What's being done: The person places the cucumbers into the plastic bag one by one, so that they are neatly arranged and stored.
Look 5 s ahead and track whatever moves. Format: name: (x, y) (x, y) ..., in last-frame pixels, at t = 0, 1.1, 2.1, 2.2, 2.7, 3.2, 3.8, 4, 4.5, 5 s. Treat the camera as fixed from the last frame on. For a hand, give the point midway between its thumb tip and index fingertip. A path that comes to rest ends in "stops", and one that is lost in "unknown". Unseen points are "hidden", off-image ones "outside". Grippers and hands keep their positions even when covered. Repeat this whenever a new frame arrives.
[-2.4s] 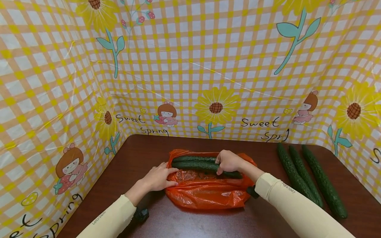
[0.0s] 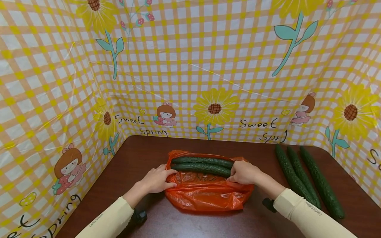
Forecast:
dark green cucumber: (292, 177) (292, 177) (292, 177) (292, 177) (292, 177) (292, 177) (292, 177) (292, 177) (287, 178) (282, 176)
right hand: (240, 180) (256, 165) (283, 166) (284, 167) (294, 171) (302, 174) (307, 180) (307, 181) (303, 181) (297, 177)

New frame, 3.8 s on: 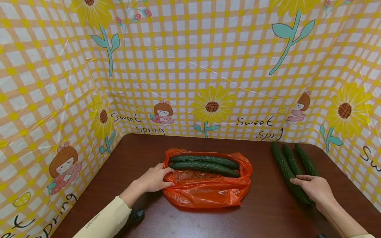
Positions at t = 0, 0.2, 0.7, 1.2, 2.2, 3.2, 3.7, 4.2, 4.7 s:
dark green cucumber: (287, 173) (287, 173) (287, 174) (282, 173) (277, 171) (272, 170) stops
right hand: (302, 176) (302, 177) (298, 177) (292, 174) (287, 176) stops

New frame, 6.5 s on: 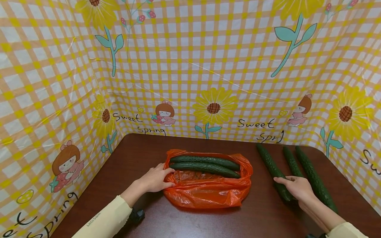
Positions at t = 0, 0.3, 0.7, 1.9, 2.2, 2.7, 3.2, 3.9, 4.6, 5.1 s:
dark green cucumber: (274, 173) (275, 172) (276, 171) (271, 160) (266, 157) (254, 156) (240, 159) (221, 163) (212, 170) (208, 171)
right hand: (288, 175) (289, 175) (291, 174) (288, 163) (284, 161) (272, 160) (259, 161) (243, 163) (234, 170) (228, 171)

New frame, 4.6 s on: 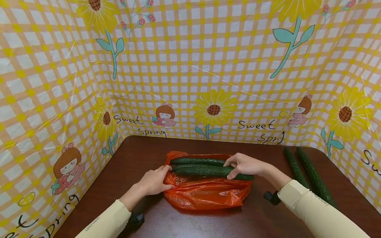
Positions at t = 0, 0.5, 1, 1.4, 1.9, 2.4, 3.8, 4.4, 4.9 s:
dark green cucumber: (213, 171) (208, 172) (205, 173) stops
right hand: (234, 171) (228, 172) (223, 173) (223, 175) (226, 177) (240, 183) (248, 183) (248, 176) (259, 174)

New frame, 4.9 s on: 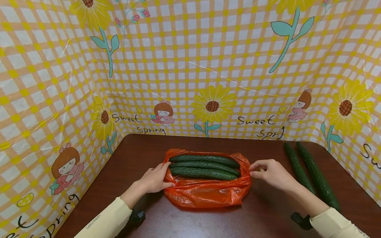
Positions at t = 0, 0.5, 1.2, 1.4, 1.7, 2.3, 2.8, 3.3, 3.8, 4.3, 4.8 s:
slender dark green cucumber: (299, 171) (299, 171) (299, 171) (299, 171) (299, 171) (299, 171) (299, 171) (299, 171) (294, 173) (286, 171) (285, 169)
right hand: (258, 170) (268, 167) (283, 165) (288, 163) (296, 163) (308, 166) (309, 171) (311, 174) (307, 176) (300, 172) (301, 174)

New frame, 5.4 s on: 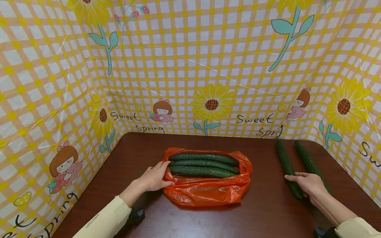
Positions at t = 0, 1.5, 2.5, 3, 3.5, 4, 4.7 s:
slender dark green cucumber: (289, 169) (287, 169) hidden (278, 161) (270, 157) (260, 155) (243, 152)

